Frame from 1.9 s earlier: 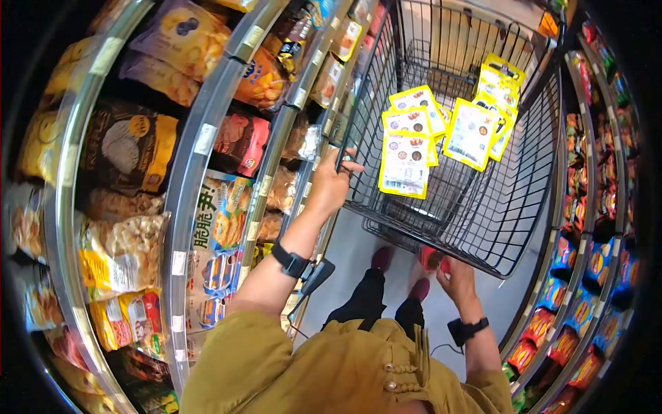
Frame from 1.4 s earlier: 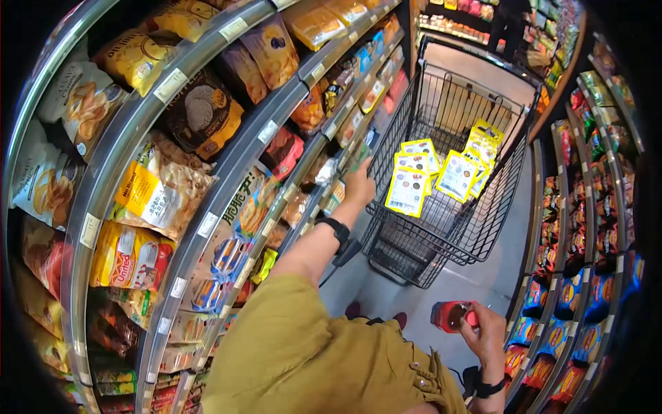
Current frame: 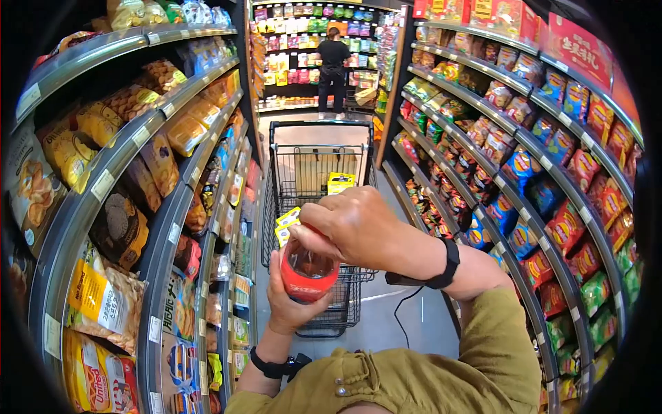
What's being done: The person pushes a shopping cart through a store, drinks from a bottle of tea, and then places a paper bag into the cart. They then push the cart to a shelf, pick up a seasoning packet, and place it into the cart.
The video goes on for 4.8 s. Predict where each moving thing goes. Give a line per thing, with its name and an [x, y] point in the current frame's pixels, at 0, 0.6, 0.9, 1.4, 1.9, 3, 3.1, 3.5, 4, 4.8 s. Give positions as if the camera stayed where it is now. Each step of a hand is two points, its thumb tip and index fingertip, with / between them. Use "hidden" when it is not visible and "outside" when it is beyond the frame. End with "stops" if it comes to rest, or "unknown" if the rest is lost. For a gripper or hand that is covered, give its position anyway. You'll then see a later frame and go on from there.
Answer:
iced tea bottle with red label: [308, 273] [322, 277] [321, 267] [336, 269] [346, 286] [404, 307] [409, 302] [420, 284] [431, 273] [460, 290]
red bottle cap: hidden [327, 225] [330, 215] [355, 223] hidden hidden hidden hidden hidden hidden
left hand: [331, 294]/[273, 251] [332, 315]/[295, 249] [339, 298]/[290, 236] [345, 309]/[306, 238] [339, 282]/[342, 237] [349, 286]/[383, 222] [354, 313]/[388, 258] [364, 313]/[384, 308] [370, 291]/[378, 315] [391, 302]/[403, 351]
right hand: [301, 231]/[320, 224] [327, 252]/[298, 214] [313, 232]/[332, 206] [361, 234]/[366, 215] [377, 248]/[365, 222] [408, 270]/[399, 237] [411, 264]/[402, 228] [417, 232]/[408, 194] [422, 203]/[418, 164] [435, 186]/[431, 145]

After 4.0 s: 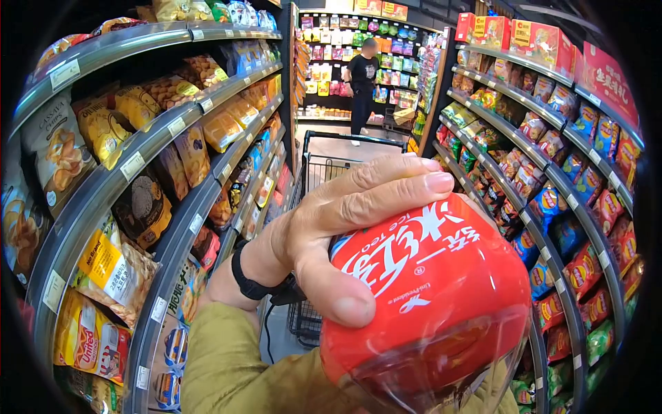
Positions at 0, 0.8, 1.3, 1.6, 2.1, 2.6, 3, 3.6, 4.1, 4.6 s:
iced tea bottle with red label: [426, 300] [450, 321] [457, 346] [446, 363] [407, 345] [380, 331] [457, 293] [519, 312] [501, 264] [504, 222]
red bottle cap: hidden hidden hidden hidden hidden hidden [521, 269] [564, 274] [529, 227] [505, 201]
left hand: [365, 308]/[363, 332] [381, 322]/[376, 371] [380, 338]/[377, 395] [363, 348]/[354, 412] unknown
right hand: [437, 229]/[438, 190] [450, 214]/[451, 172] [460, 214]/[467, 168] [456, 221]/[465, 173] [453, 229]/[458, 180] [422, 289]/[425, 252] [517, 282]/[520, 253] [566, 284]/[561, 266] [527, 234]/[526, 225] [529, 189]/[526, 177]

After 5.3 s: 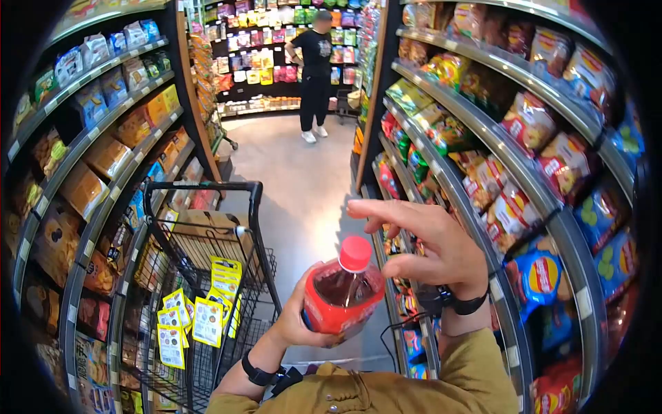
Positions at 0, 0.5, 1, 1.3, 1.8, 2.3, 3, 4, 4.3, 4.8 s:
black wire shopping cart: [202, 290] [202, 290] [202, 290] [202, 290] [202, 290] [202, 290] [202, 290] [189, 290] [197, 293] [191, 303]
iced tea bottle with red label: [341, 300] [387, 158] [322, 102] [308, 97] [307, 86] [265, 90] [268, 69] [275, 73] [272, 75] [264, 76]
red bottle cap: [356, 252] [389, 141] [317, 108] [302, 106] [292, 91] [257, 104] [265, 79] [278, 66] [275, 66] [265, 73]
left hand: [338, 343]/[324, 264] [356, 247]/[357, 187] [329, 170]/[299, 141] [313, 153]/[284, 133] [310, 129]/[279, 120] [275, 130]/[245, 124] [252, 133]/[240, 121] [241, 190]/[216, 176] [241, 189]/[216, 174] [239, 197]/[213, 188]
right hand: [372, 274]/[364, 222] [403, 134]/[364, 147] [315, 111]/[310, 111] [300, 108]/[293, 107] [294, 91]/[286, 95] [259, 103]/[250, 104] [262, 82]/[260, 83] [273, 67]/[276, 67] [269, 67]/[273, 67] [259, 75]/[262, 73]

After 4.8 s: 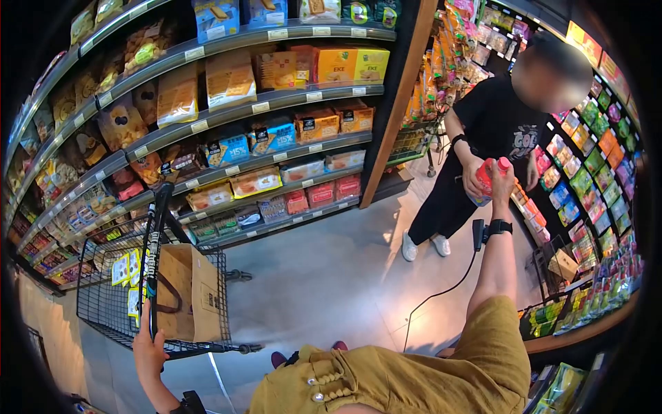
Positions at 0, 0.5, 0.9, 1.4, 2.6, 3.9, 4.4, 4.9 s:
black wire shopping cart: [145, 285] [137, 291] [123, 295] [125, 297] [109, 296] [65, 316] [55, 323] [45, 322]
iced tea bottle with red label: [486, 181] [513, 158] hidden hidden hidden hidden hidden hidden
left hand: [159, 337]/[145, 301] [149, 335]/[133, 305] [139, 340]/[122, 312] [132, 336]/[116, 310] [110, 331]/[102, 323] [60, 342]/[60, 342] [49, 343]/[48, 341] unknown
right hand: [493, 159]/[501, 160] [364, 176]/[361, 165] [151, 249]/[121, 234] [141, 233]/[131, 234] [109, 243]/[104, 245] [60, 283]/[58, 280] [46, 288]/[46, 286] [37, 294]/[37, 292]

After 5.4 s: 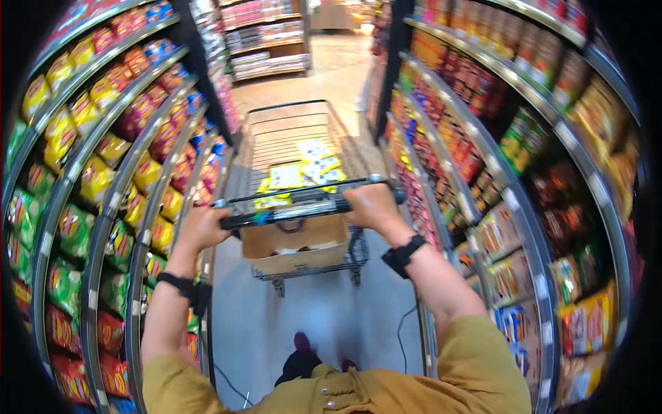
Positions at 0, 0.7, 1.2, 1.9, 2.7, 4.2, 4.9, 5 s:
black wire shopping cart: [298, 181] [274, 101] [279, 73] [273, 54] [283, 42] [311, 28] [325, 23] [326, 22]
left hand: [228, 227]/[227, 221] [240, 126]/[241, 123] [247, 93]/[245, 92] [248, 69]/[248, 67] [262, 51]/[263, 49] [289, 32]/[289, 31] [303, 27]/[303, 25] [305, 26]/[305, 25]
right hand: [353, 211]/[352, 204] [321, 116]/[324, 114] [311, 87]/[312, 84] [298, 63]/[299, 62] [301, 48]/[303, 47] [315, 34]/[315, 32] [323, 29]/[324, 27] [325, 29]/[325, 27]

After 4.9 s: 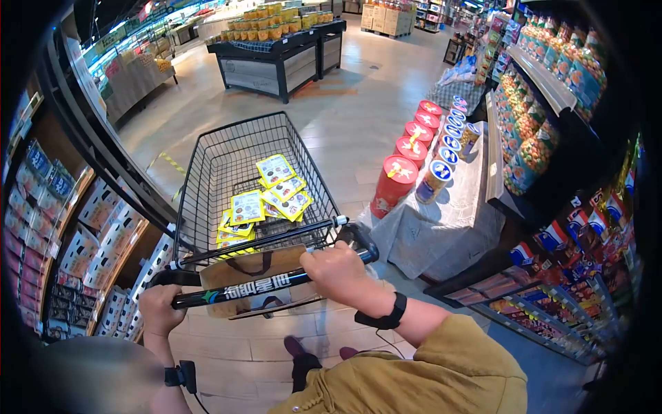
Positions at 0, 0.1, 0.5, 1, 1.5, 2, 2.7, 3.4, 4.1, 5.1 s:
black wire shopping cart: [257, 207] [246, 191] [244, 131] [262, 84] [264, 60] [297, 46] [321, 32] [354, 27] [368, 21] [388, 20]
left hand: [183, 296]/[178, 295] [175, 272]/[170, 270] [174, 184]/[172, 180] [197, 123]/[194, 120] [219, 81]/[217, 79] [248, 60]/[246, 59] [286, 38]/[286, 37] [320, 28]/[320, 27] [344, 22]/[344, 21] [370, 19]/[370, 18]
right hand: [315, 272]/[316, 269] [301, 254]/[301, 247] [274, 176]/[275, 168] [273, 116]/[275, 112] [273, 83]/[273, 79] [293, 61]/[294, 59] [321, 45]/[322, 42] [352, 34]/[352, 33] [371, 30]/[371, 28] [391, 26]/[392, 25]

